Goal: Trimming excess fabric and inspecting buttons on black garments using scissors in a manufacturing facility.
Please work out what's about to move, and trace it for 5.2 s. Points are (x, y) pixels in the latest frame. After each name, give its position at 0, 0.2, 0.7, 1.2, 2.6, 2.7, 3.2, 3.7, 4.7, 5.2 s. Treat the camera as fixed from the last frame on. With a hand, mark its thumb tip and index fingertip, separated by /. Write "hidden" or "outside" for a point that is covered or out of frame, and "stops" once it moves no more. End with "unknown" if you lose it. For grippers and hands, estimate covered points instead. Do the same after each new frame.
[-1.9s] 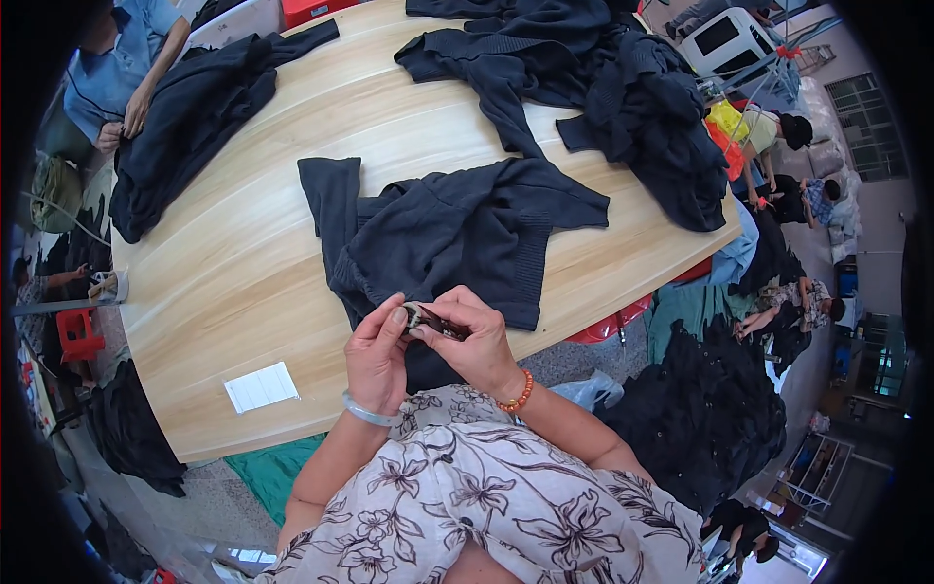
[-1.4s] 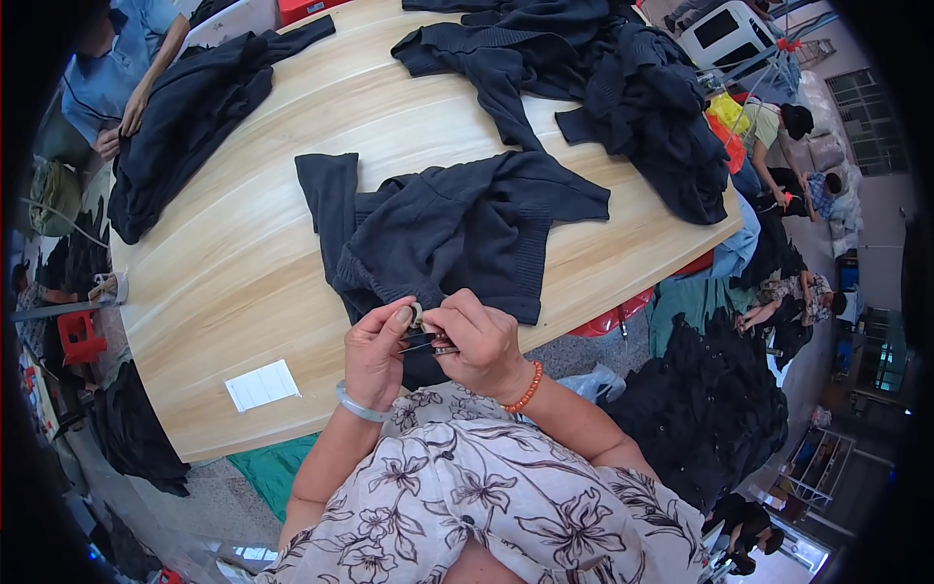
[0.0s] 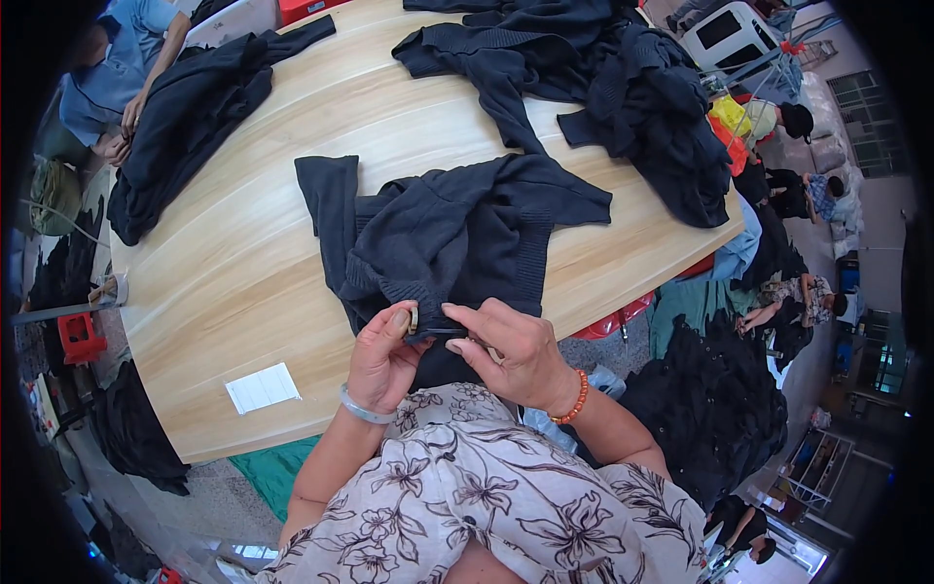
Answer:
small dark thread snips: (455, 334) (446, 329) (460, 327) (447, 348) (422, 345) (425, 353) (426, 306) (456, 351) (457, 327) (455, 319)
left hand: (397, 313)/(410, 302) (399, 313)/(411, 300) (410, 326)/(413, 301) (416, 327)/(418, 301) (356, 304)/(372, 286) (357, 303)/(372, 285) (318, 295)/(332, 277) (388, 312)/(435, 325) (395, 315)/(401, 310) (402, 315)/(400, 321)
right hand: (459, 343)/(452, 308) (457, 340)/(449, 309) (443, 337)/(432, 296) (463, 336)/(440, 307) (419, 333)/(405, 310) (426, 340)/(406, 327) (423, 312)/(423, 280) (466, 335)/(452, 316) (460, 338)/(450, 302) (459, 327)/(445, 293)

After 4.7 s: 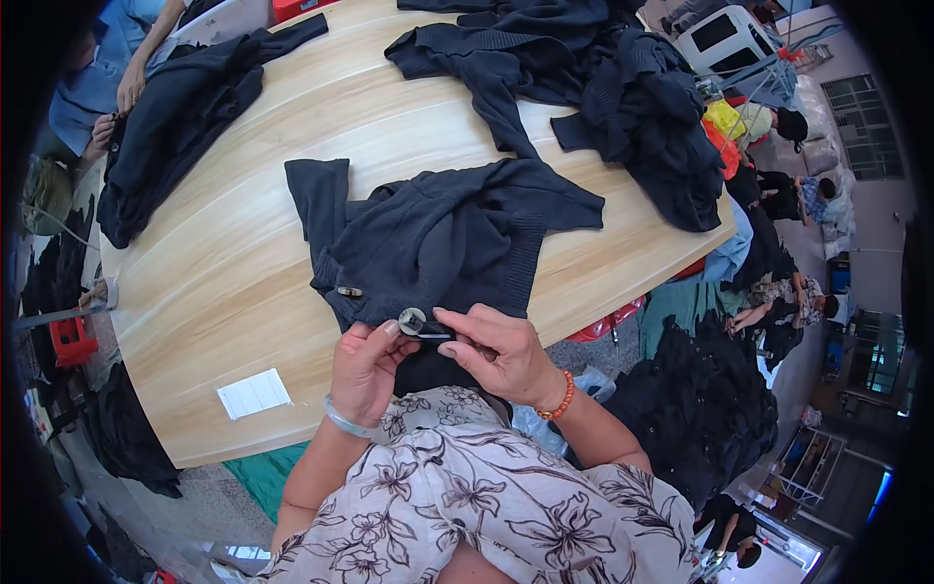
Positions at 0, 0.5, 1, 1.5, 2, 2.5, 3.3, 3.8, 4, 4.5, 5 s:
black buttoned cardigan: (435, 245) (436, 243) (438, 241) (441, 242) (443, 242) (446, 242) (466, 242) (483, 241) (480, 242) (465, 245) (452, 250)
small dark thread snips: (450, 337) (448, 330) (446, 326) (442, 328) (441, 333) (440, 354) (446, 334) (449, 309) (438, 327) (457, 346) (468, 340)
left hand: (387, 324)/(393, 319) (394, 324)/(392, 331) (394, 319)/(390, 329) (394, 322)/(392, 329) (392, 323)/(390, 331) (393, 321)/(396, 324) (406, 319)/(414, 303) (394, 308)/(396, 291) (387, 300)/(389, 285) (406, 313)/(421, 310) (391, 316)/(419, 314)
right hand: (452, 349)/(443, 312) (451, 337)/(437, 304) (451, 335)/(435, 305) (446, 338)/(436, 312) (449, 332)/(440, 312) (442, 344)/(423, 326) (436, 336)/(427, 300) (433, 311)/(435, 291) (440, 321)/(432, 300) (458, 335)/(454, 326) (469, 351)/(463, 311)

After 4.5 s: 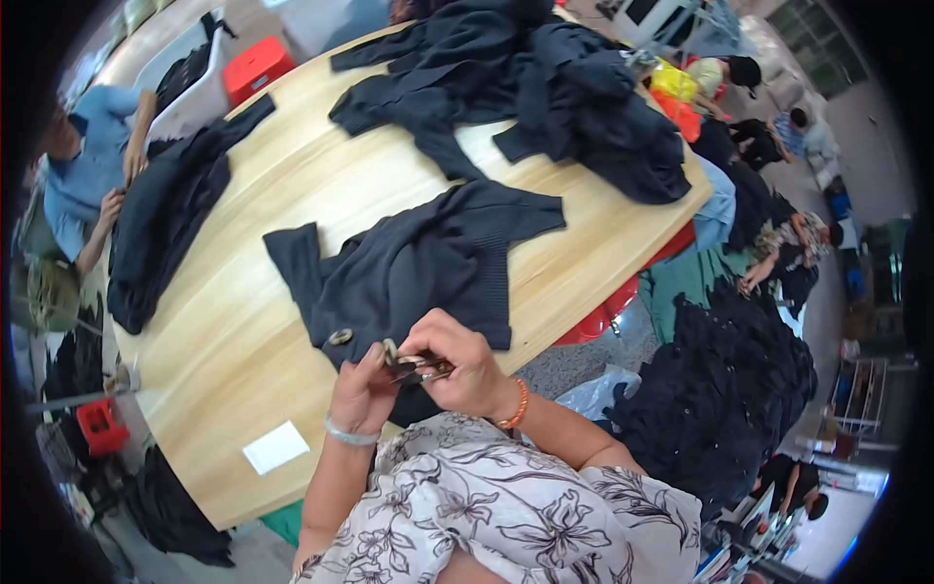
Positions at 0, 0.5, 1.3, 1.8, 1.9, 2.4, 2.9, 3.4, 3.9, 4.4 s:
small dark thread snips: (420, 368) (425, 360) (448, 348) (440, 348) (437, 351) (441, 347) (428, 349) (411, 374) (471, 342) (422, 386)
left hand: (376, 348)/(387, 344) (362, 353)/(385, 347) (372, 348)/(397, 337) (398, 354)/(402, 333) (394, 353)/(395, 333) (381, 351)/(387, 336) (381, 342)/(388, 324) (382, 336)/(402, 333) (351, 339)/(371, 325) (353, 344)/(391, 340)
right hand: (421, 359)/(411, 350) (429, 370)/(414, 335) (422, 371)/(430, 325) (430, 345)/(419, 325) (431, 346)/(421, 330) (421, 363)/(422, 358) (414, 349)/(413, 318) (426, 356)/(411, 343) (433, 354)/(438, 312) (433, 363)/(411, 356)

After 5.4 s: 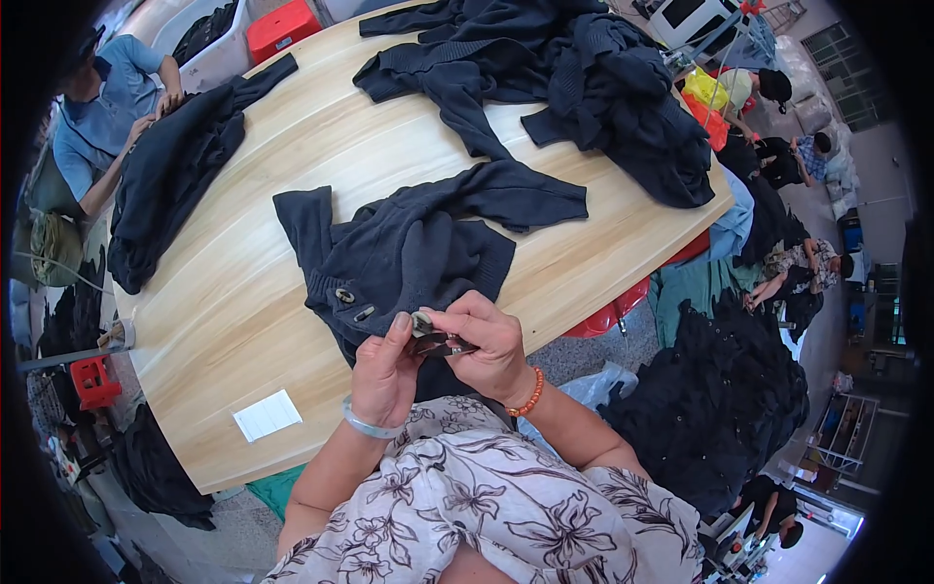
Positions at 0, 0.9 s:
small dark thread snips: (444, 345) (467, 331)

